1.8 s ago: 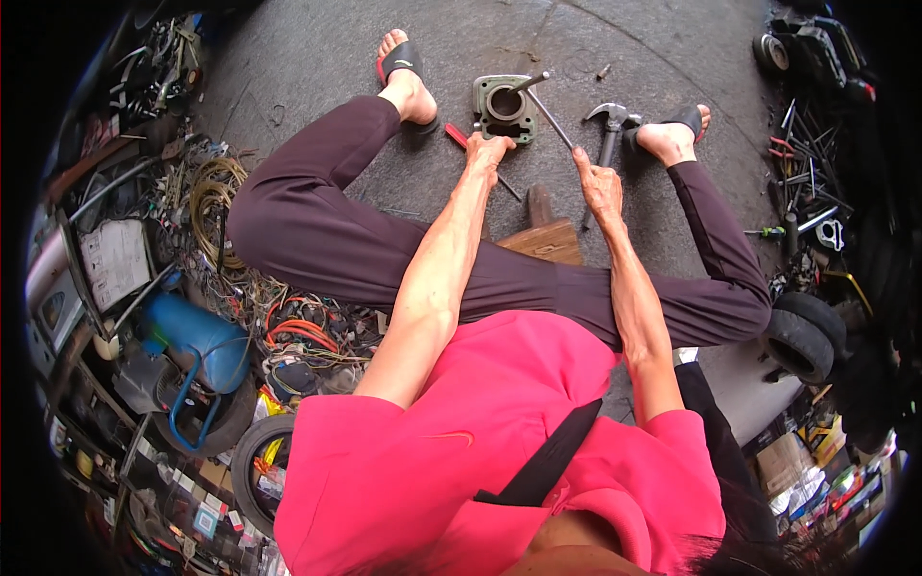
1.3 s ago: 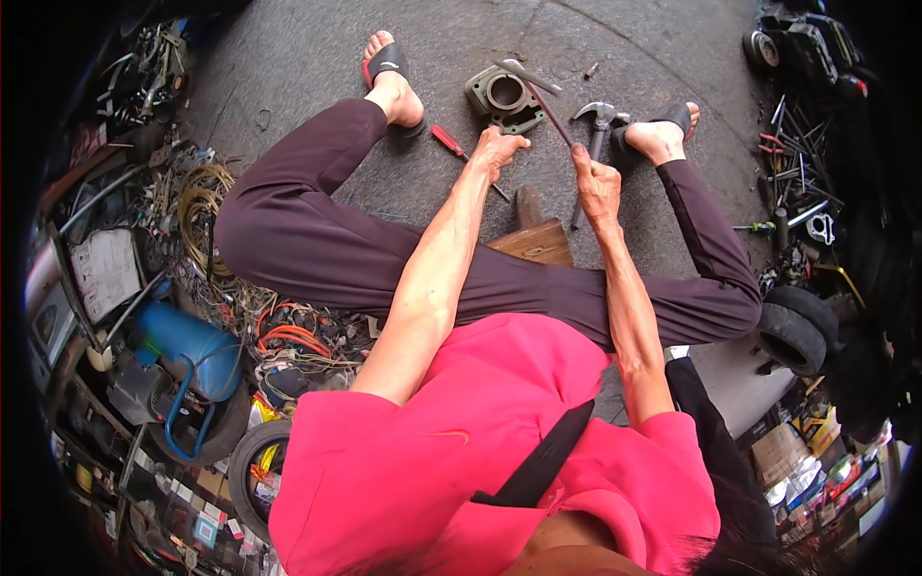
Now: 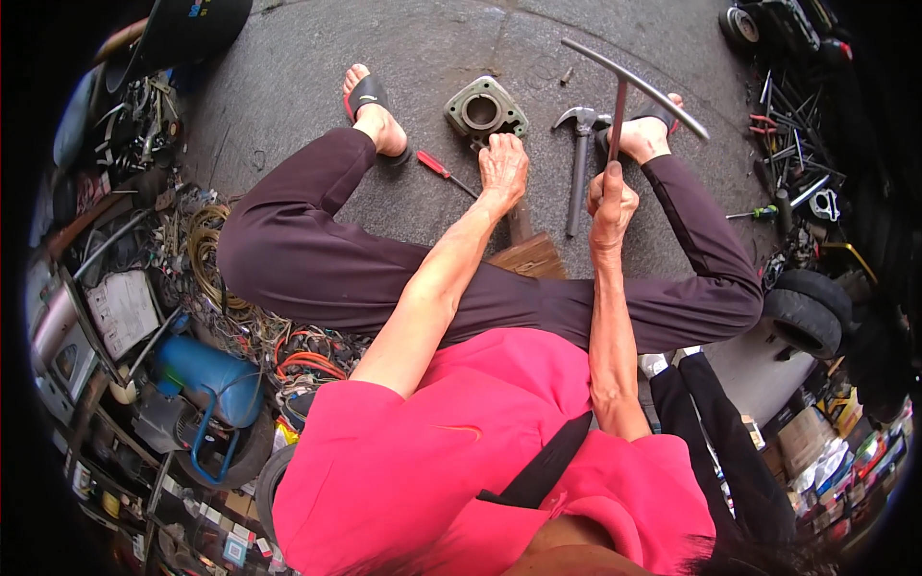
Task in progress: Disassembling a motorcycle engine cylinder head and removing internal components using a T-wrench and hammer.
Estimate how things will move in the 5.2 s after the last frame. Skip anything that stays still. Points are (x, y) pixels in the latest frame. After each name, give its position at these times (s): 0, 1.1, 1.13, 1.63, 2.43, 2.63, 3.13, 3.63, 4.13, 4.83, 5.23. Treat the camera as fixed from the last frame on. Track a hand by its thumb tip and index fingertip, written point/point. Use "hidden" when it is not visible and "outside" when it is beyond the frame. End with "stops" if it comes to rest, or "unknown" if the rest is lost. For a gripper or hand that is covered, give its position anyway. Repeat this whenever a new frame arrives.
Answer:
metal engine cylinder block: (486, 114) (467, 119) (467, 120) (471, 127) stops
steel T-handle wrench: (617, 127) (527, 141) (526, 142) (509, 153) (540, 140) (516, 151) (504, 149) (503, 146) (509, 146) stops
left hand: (515, 159)/(512, 145) (423, 111)/(440, 123) (423, 112)/(438, 127) (445, 125)/(434, 146) (440, 125)/(437, 143) (441, 121)/(441, 140) (440, 117)/(441, 141) (437, 120)/(441, 145) stops
right hand: (615, 166)/(600, 204) (541, 169)/(554, 201) (541, 169)/(553, 201) (528, 174)/(540, 200) (549, 172)/(560, 195) (533, 169)/(552, 196) (525, 168)/(547, 193) (524, 166)/(542, 193) (529, 166)/(548, 194) stops

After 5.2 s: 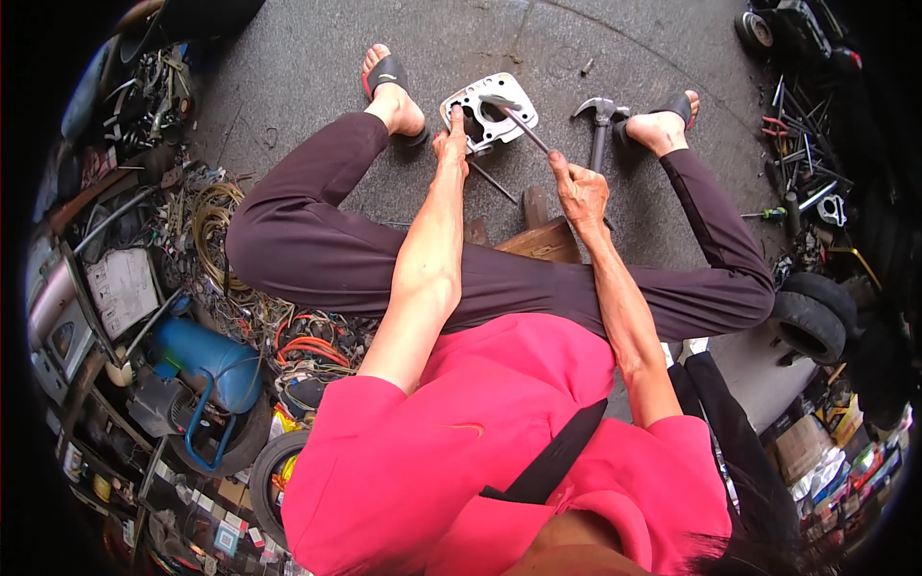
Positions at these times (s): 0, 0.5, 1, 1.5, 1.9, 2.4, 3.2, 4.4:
metal engine cylinder block: (488, 112) (489, 114) (489, 113) (491, 114) (490, 109) (497, 112) (520, 97) (521, 99)
steel T-handle wrench: (533, 135) (537, 133) (540, 133) (541, 135) (532, 123) (529, 133) (577, 119) (590, 126)
left hand: (455, 108)/(462, 125) (458, 108)/(455, 127) (455, 107)/(462, 128) (459, 107)/(460, 127) (457, 108)/(462, 127) (466, 107)/(467, 123) (517, 98)/(495, 98) (519, 146)/(535, 120)
right hand: (552, 155)/(564, 187) (553, 156)/(565, 186) (559, 153)/(567, 183) (556, 152)/(568, 182) (551, 141)/(563, 176) (544, 151)/(555, 178) (581, 138)/(571, 173) (589, 143)/(582, 171)

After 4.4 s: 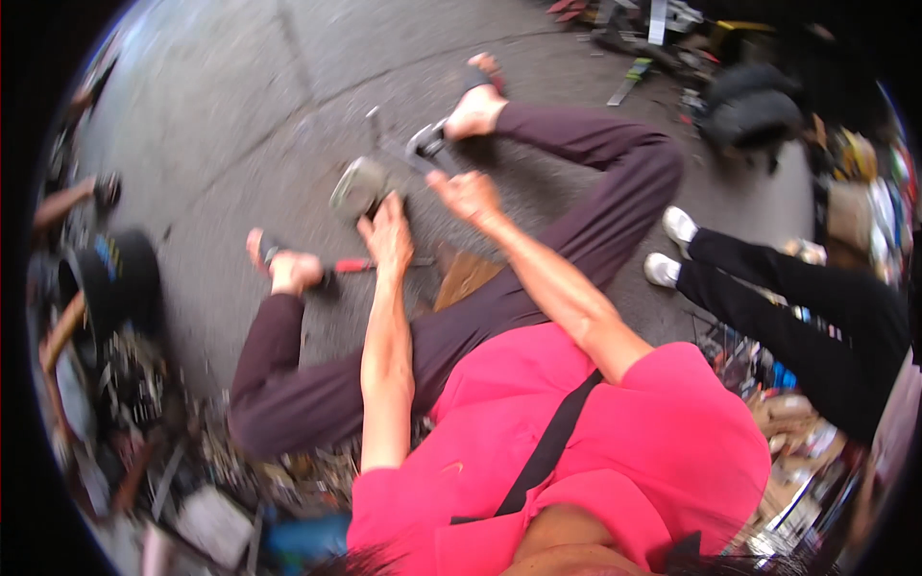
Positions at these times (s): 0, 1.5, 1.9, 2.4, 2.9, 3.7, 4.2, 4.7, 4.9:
steel T-handle wrench: (424, 164) (392, 205) (398, 188) (417, 177) (408, 176) (405, 177) (407, 189) (393, 182) (406, 190)
left hand: (399, 222)/(391, 194) (457, 501)/(459, 342) (441, 472)/(461, 332) (429, 271)/(415, 249) (416, 278)/(406, 261) (337, 308)/(333, 273) (379, 317)/(373, 285) (373, 325)/(368, 291) (378, 330)/(375, 304)
right hand: (430, 178)/(453, 199) (420, 201)/(455, 213) (426, 199)/(460, 213) (426, 189)/(457, 203) (420, 192)/(454, 204) (425, 190)/(460, 202) (419, 199)/(453, 206) (413, 190)/(449, 205) (418, 196)/(451, 210)

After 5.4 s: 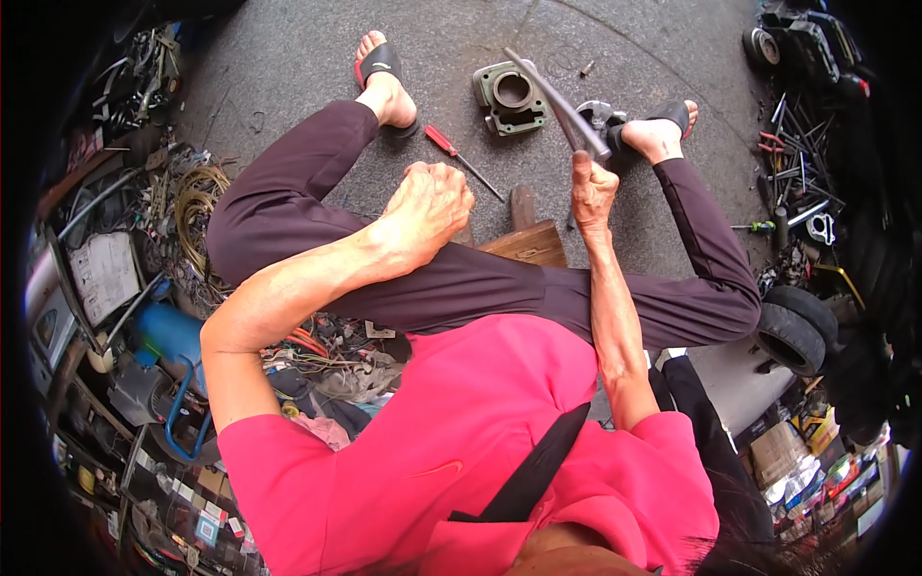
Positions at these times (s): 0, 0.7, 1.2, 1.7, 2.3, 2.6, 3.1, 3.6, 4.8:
metal engine cylinder block: (510, 99) (510, 99) (510, 99) (510, 99) (510, 99) (510, 99) (510, 97) (508, 97) (471, 87)
steel T-handle wrench: (569, 135) (544, 122) (540, 125) (541, 126) (541, 126) (538, 119) (613, 112) (619, 126) (630, 136)
left hand: (434, 217)/(458, 189) (444, 212)/(468, 186) (462, 235)/(477, 216) (453, 221)/(472, 200) (456, 220)/(473, 194) (484, 222)/(493, 200) (517, 155)/(510, 141) (527, 144)/(518, 133) (419, 70)/(442, 100)
right hand: (572, 154)/(574, 182) (561, 144)/(569, 182) (557, 150)/(564, 182) (558, 149)/(565, 179) (556, 146)/(564, 180) (558, 141)/(558, 173) (620, 145)/(604, 176) (614, 155)/(599, 187) (611, 154)/(597, 177)

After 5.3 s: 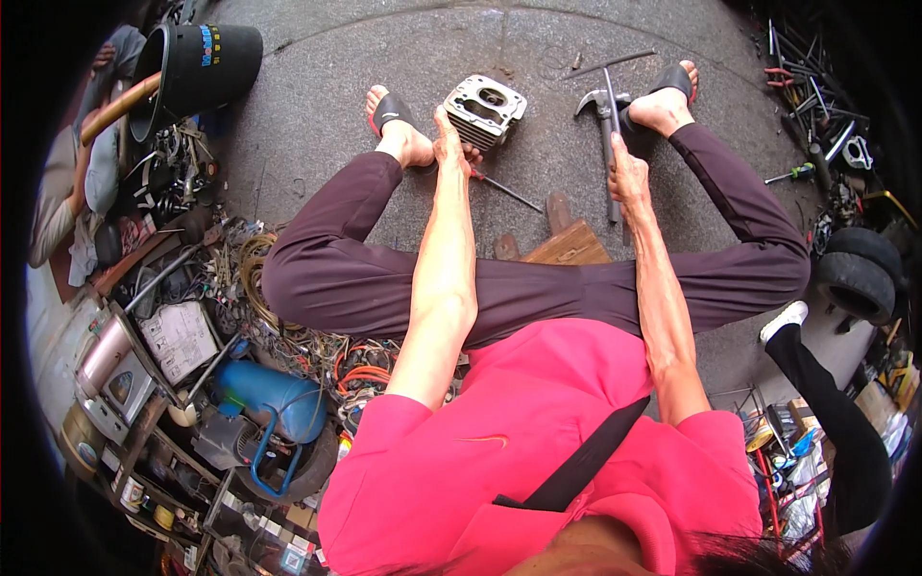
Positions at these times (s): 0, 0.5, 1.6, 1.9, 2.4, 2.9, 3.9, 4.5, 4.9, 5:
metal engine cylinder block: (483, 114) (491, 118) (502, 109) (550, 117) (551, 140) (539, 120) (529, 114) stops
steel T-handle wrench: (614, 109) (534, 133) (591, 111) (609, 101) (597, 114) (595, 114) (567, 130) (570, 136) (559, 153) (572, 144)
left hand: (433, 109)/(467, 134) (442, 118)/(471, 126) (530, 117)/(481, 96) (554, 153)/(549, 107) (551, 171)/(577, 156) (522, 160)/(550, 143) (526, 156)/(512, 153) (519, 140)/(502, 151) (518, 138)/(503, 135) (515, 139)/(508, 135)
right hand: (613, 136)/(618, 171) (549, 156)/(567, 190) (600, 138)/(606, 176) (620, 132)/(618, 165) (611, 144)/(616, 179) (608, 146)/(618, 181) (589, 149)/(607, 178) (592, 155)/(610, 186) (584, 168)/(604, 198) (596, 161)/(612, 193)

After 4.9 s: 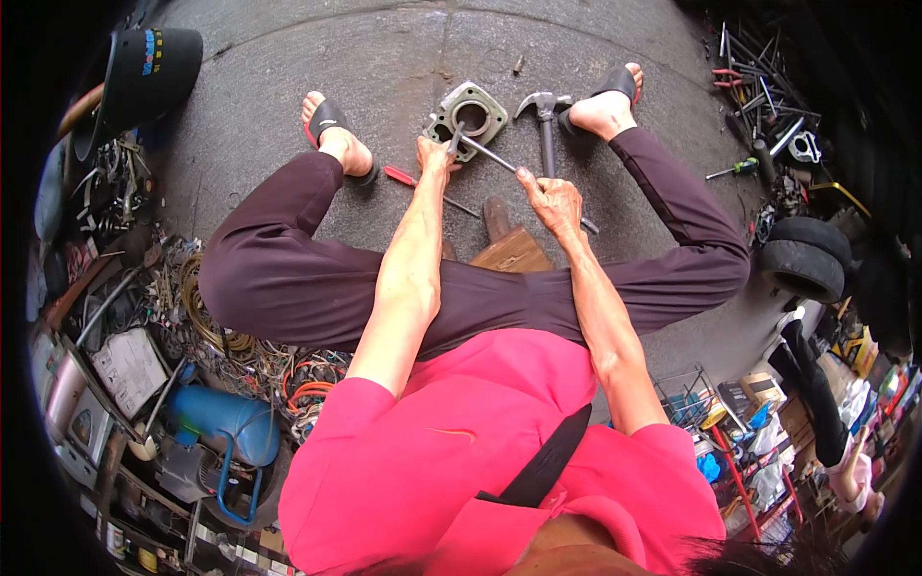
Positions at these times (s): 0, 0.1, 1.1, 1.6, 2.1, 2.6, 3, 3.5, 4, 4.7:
metal engine cylinder block: (467, 122) (466, 122) (511, 131) (438, 141) stops
steel T-handle wrench: (497, 158) (510, 149) (555, 151) (505, 137) (501, 135) (508, 127) (487, 142) (481, 146) (493, 141) (506, 120)
left hand: (455, 142)/(439, 139) (452, 144)/(445, 140) (488, 141)/(473, 143) (421, 155)/(415, 159) (425, 161)/(420, 165) (428, 159)/(423, 164) (428, 157)/(422, 162) (432, 155)/(427, 160) stops
right hand: (522, 173)/(543, 201) (535, 167)/(550, 197) (576, 169)/(589, 195) (533, 162)/(547, 193) (523, 161)/(528, 193) (528, 158)/(532, 187) (512, 163)/(526, 194) (508, 166)/(524, 197) (516, 159)/(524, 192) (524, 151)/(529, 188)

